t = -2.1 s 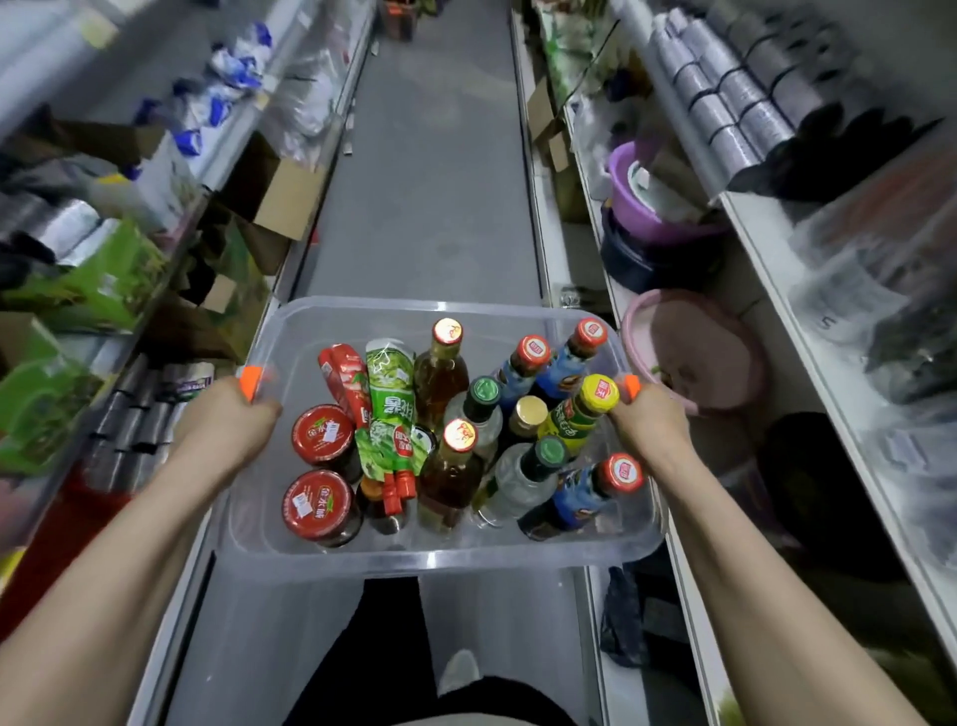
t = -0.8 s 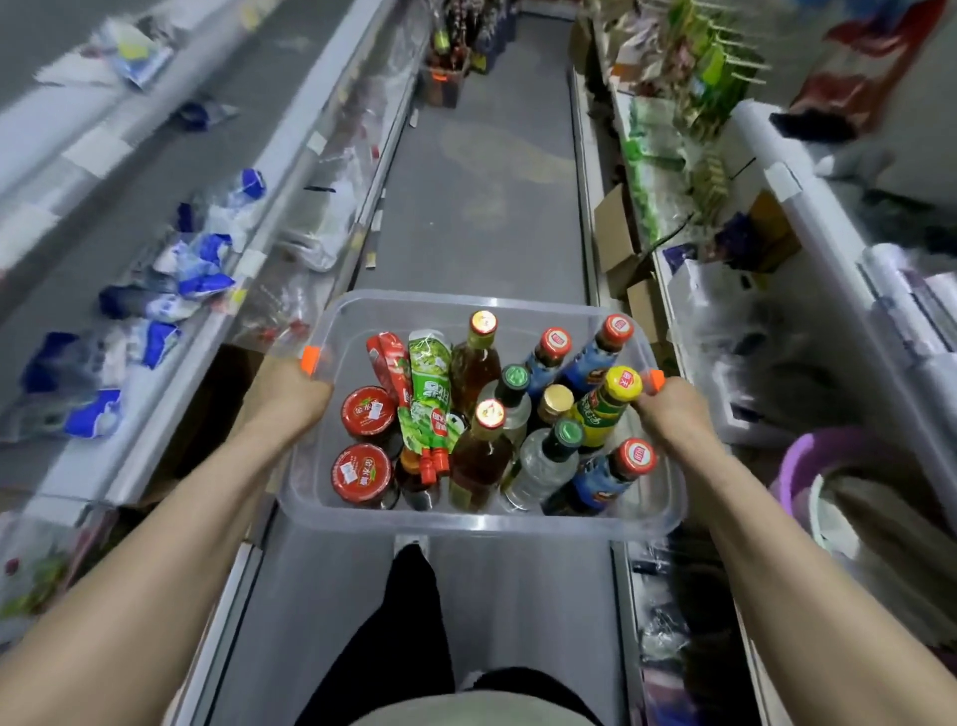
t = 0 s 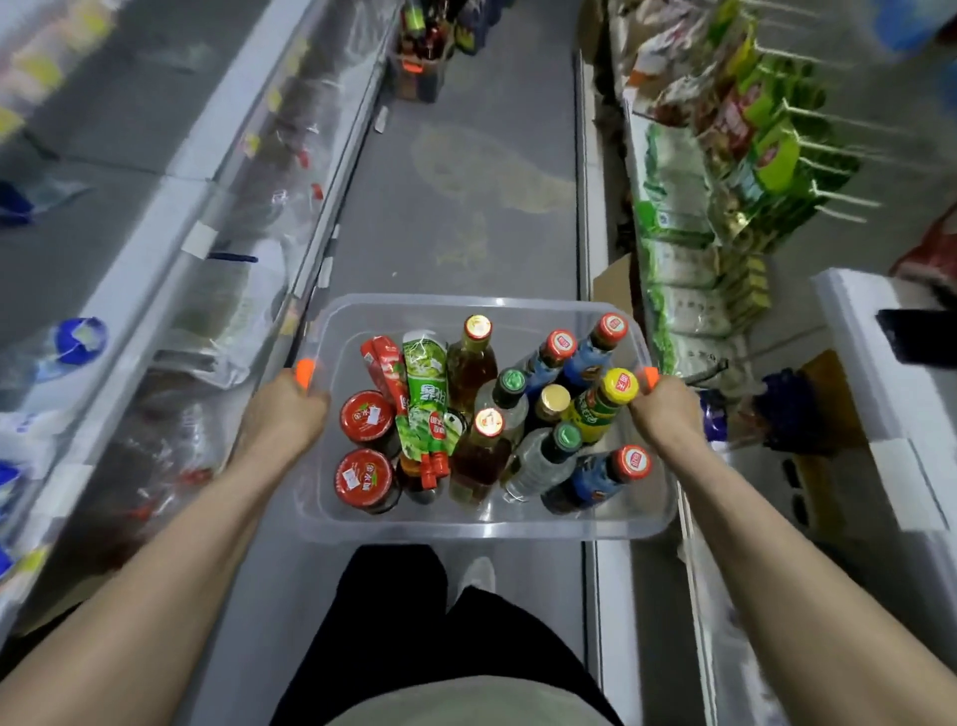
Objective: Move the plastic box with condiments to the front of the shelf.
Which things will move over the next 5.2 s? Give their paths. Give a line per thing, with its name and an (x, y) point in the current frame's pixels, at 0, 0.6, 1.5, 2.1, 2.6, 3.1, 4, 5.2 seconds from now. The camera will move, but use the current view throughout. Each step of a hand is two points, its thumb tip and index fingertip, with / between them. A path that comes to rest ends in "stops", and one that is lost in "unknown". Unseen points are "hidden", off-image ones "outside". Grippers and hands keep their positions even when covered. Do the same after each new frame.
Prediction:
clear plastic box with orange handles: (481, 419) (456, 117) outside outside outside outside outside (408, 62)
left hand: (320, 370)/(307, 397) (348, 158)/(343, 168) (410, 30)/(402, 35) outside outside outside outside (403, 121)/(400, 129)
right hand: (633, 377)/(642, 403) (576, 184)/(578, 206) (562, 34)/(569, 49) outside outside outside outside (405, 72)/(403, 74)

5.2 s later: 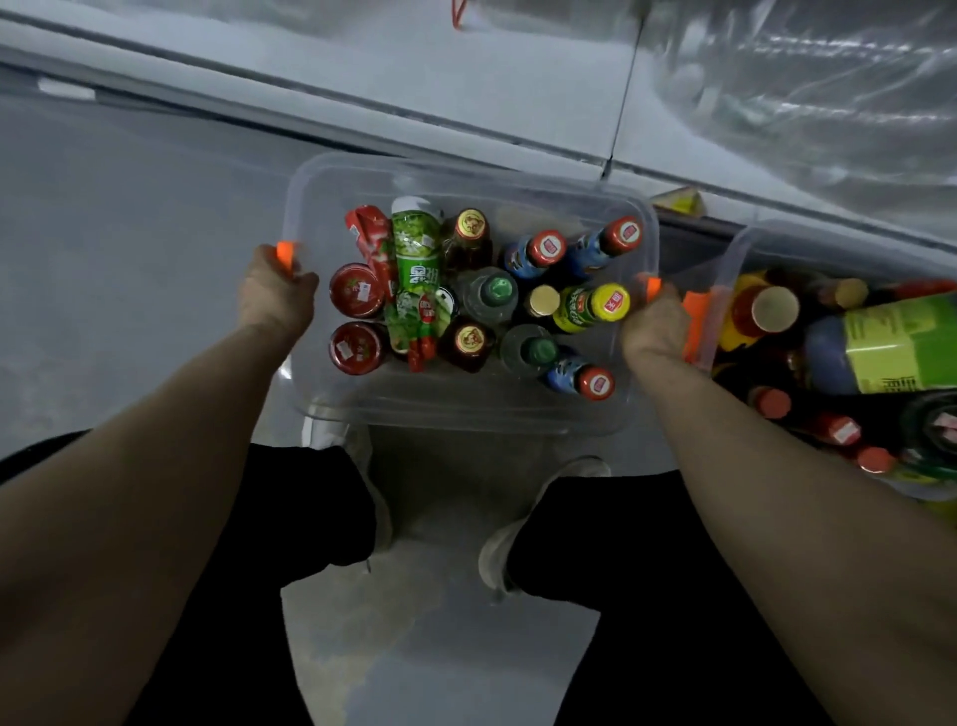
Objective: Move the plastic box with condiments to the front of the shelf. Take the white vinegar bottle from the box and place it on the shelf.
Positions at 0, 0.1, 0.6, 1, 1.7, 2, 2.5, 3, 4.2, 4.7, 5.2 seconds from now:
clear plastic box with orange handles: (467, 296) (471, 291) (471, 275) (484, 275) stops
white vinegar bottle with green cap: (487, 295) (487, 295) (487, 295) (487, 295) (487, 295) (492, 282) (524, 255) outside hidden hidden hidden
left hand: (310, 276)/(289, 264) (320, 272)/(300, 256) (337, 259)/(315, 218) (336, 324)/(339, 270) (437, 320)/(422, 287) (466, 328)/(484, 295) (477, 301)/(476, 228) (626, 351)/outside unknown
right hand: (643, 301)/(653, 293) (637, 297)/(646, 291) (623, 310)/(643, 300) (639, 337)/(652, 300) (522, 325)/(512, 293) (502, 304)/(505, 255) (557, 224)/(576, 198) unknown

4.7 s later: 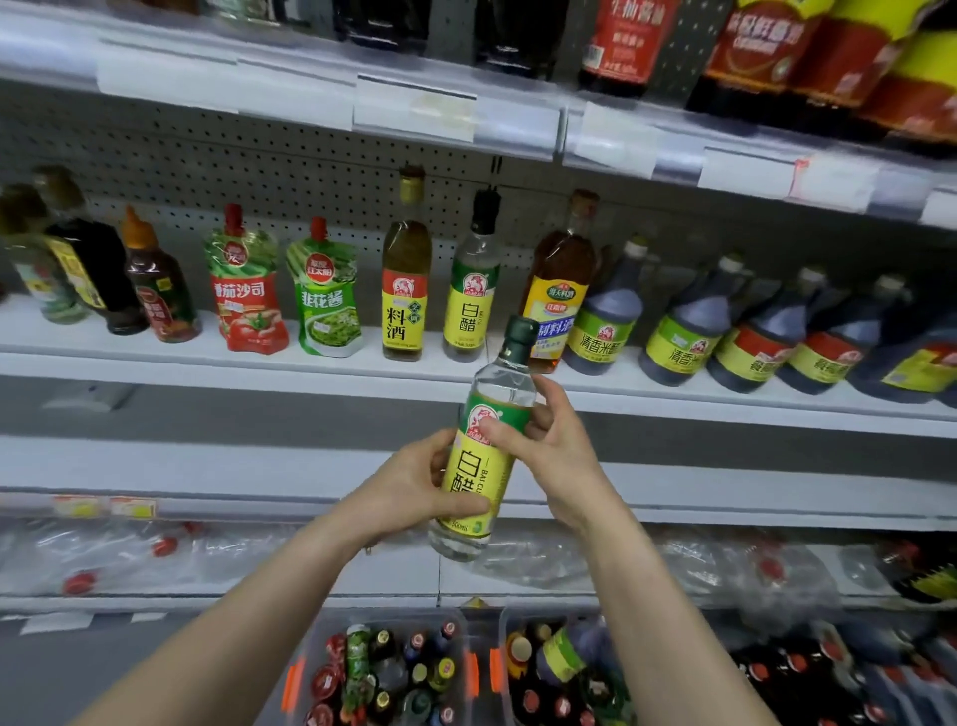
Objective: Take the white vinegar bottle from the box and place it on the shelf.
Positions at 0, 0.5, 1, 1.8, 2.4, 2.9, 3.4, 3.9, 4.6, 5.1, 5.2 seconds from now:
white vinegar bottle with green cap: (484, 449) (573, 400) (511, 334) (484, 307) (482, 304) (480, 291) (479, 284) stops
left hand: (485, 508)/(480, 450) (605, 452)/(572, 400) (521, 388)/(500, 333) (482, 364)/(469, 329) (481, 356)/(455, 300) (483, 340)/(459, 305) (479, 335)/(457, 308) (476, 366)/(453, 327) (439, 626)/(429, 596) (407, 706)/(396, 679) (410, 710)/(401, 684)
right hand: (480, 431)/(511, 376) (567, 428)/(581, 365) (490, 367)/(526, 324) (460, 335)/(501, 299) (477, 353)/(490, 308) (479, 341)/(491, 295) (485, 332)/(490, 300) (504, 379)/(500, 333) (484, 618)/(474, 589) (440, 680)/(434, 653) (432, 686)/(425, 661)

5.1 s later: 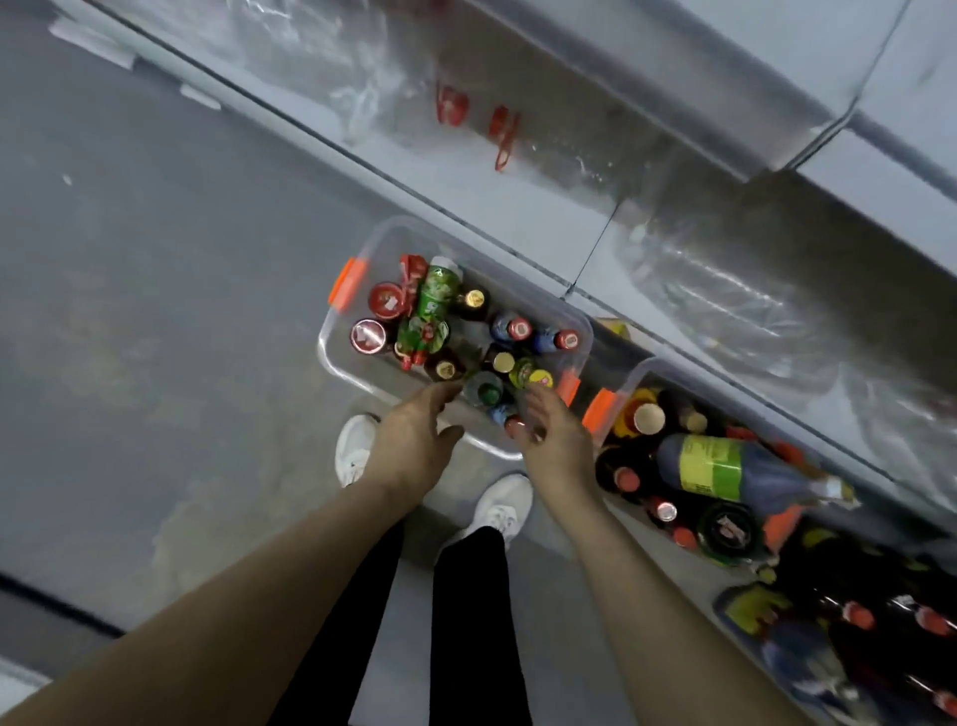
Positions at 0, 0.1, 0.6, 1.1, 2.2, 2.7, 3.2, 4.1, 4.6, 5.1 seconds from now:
right hand: (518, 425)/(525, 383) (502, 415)/(506, 376) (480, 410)/(485, 382) (505, 422)/(512, 395) unknown

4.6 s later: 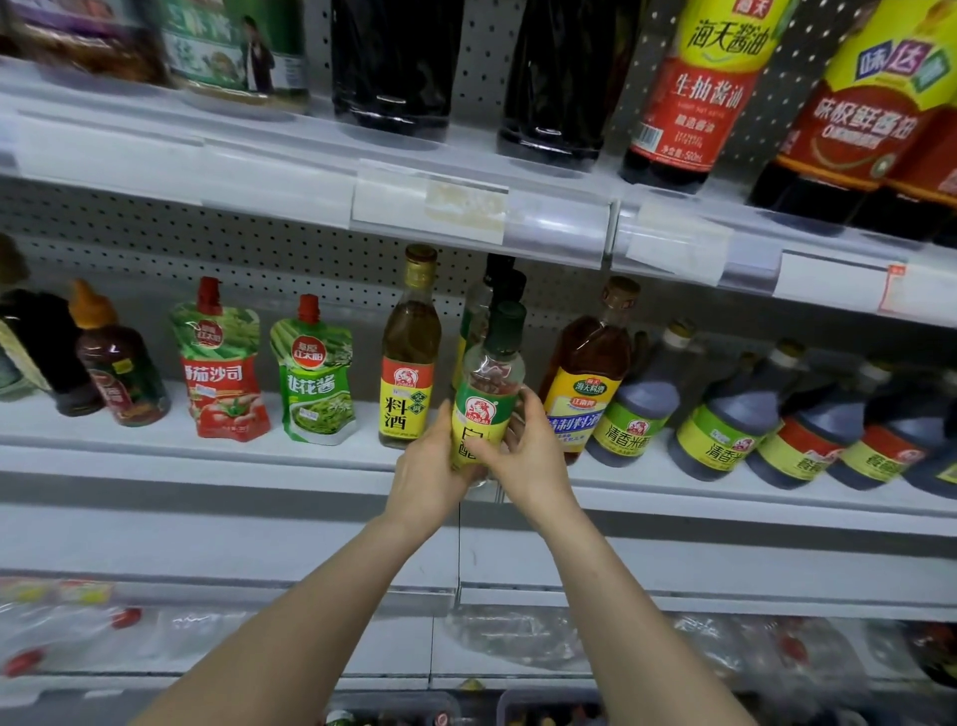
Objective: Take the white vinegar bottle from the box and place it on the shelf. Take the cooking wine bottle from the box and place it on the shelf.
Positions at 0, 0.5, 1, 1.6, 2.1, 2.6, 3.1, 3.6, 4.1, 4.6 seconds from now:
white vinegar bottle with green cap: (486, 400) (489, 389) (485, 383) (481, 369) (479, 369) (483, 393) (483, 393) hidden hidden hidden
left hand: (492, 463)/(461, 399) (497, 458)/(469, 394) (491, 449)/(466, 396) (485, 436)/(463, 396) (474, 461)/(451, 408) (419, 575)/(413, 532) outside outside outside outside
right hand: (467, 445)/(504, 387) (483, 455)/(492, 396) (479, 445)/(486, 393) (480, 428)/(482, 388) (489, 470)/(498, 402) (497, 569)/(483, 504) outside outside outside outside

